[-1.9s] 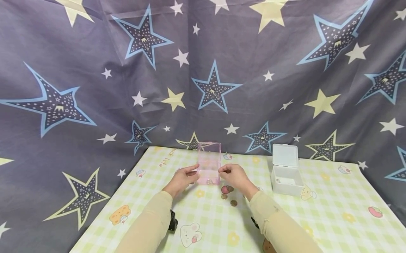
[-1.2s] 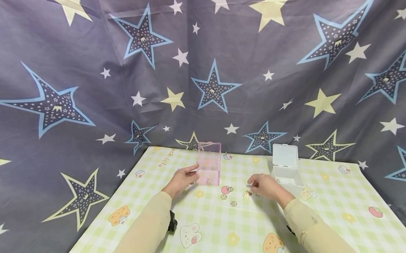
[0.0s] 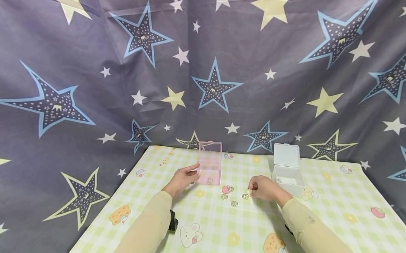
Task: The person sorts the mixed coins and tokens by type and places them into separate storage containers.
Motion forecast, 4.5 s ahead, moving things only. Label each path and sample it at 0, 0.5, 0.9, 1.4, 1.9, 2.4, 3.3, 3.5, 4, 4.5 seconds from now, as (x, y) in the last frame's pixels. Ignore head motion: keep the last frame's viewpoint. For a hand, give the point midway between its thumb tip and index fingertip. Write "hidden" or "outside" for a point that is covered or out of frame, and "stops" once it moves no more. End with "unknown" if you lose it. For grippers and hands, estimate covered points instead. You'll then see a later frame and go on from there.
gold coin: (250, 191) (247, 189) (239, 179) (222, 170) (212, 178) stops
gold coin: (245, 196) (245, 196) (245, 196) (245, 196) (245, 196) (245, 196) (244, 196) (243, 197) (240, 182) (220, 174)
right hand: (246, 192) (243, 186) (234, 175) (219, 167) (215, 168) (234, 182) (240, 198) (240, 196) (234, 179) (216, 171)

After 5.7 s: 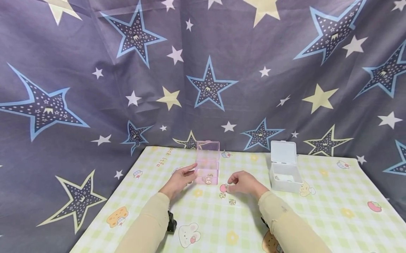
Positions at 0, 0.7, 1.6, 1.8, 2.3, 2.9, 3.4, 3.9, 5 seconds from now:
gold coin: (229, 187) (228, 187) (228, 186) (229, 187) (231, 183) (220, 173) (219, 172) hidden hidden
right hand: (223, 187) (224, 188) (224, 188) (225, 186) (226, 180) (216, 171) (214, 169) (215, 171) (227, 202)

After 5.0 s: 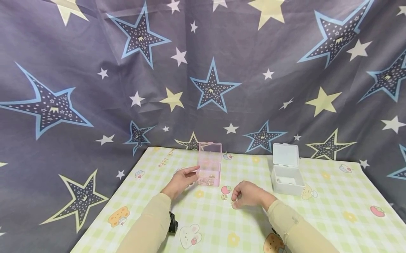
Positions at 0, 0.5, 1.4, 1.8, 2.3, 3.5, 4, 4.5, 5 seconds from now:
gold coin: (233, 204) (234, 201) (225, 172) (219, 173) (219, 173) hidden hidden hidden hidden
right hand: (229, 204) (229, 199) (221, 170) (215, 171) (215, 172) (225, 181) (218, 196) (220, 198) (222, 195)

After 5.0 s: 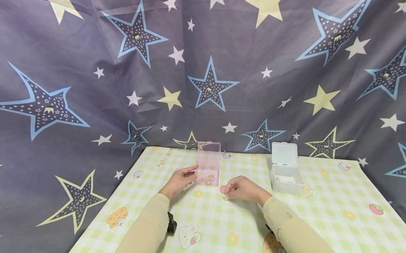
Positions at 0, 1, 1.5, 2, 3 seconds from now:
gold coin: (225, 197) (228, 183) (227, 175) (225, 172) hidden
right hand: (221, 194) (224, 179) (223, 173) (221, 170) (218, 171)

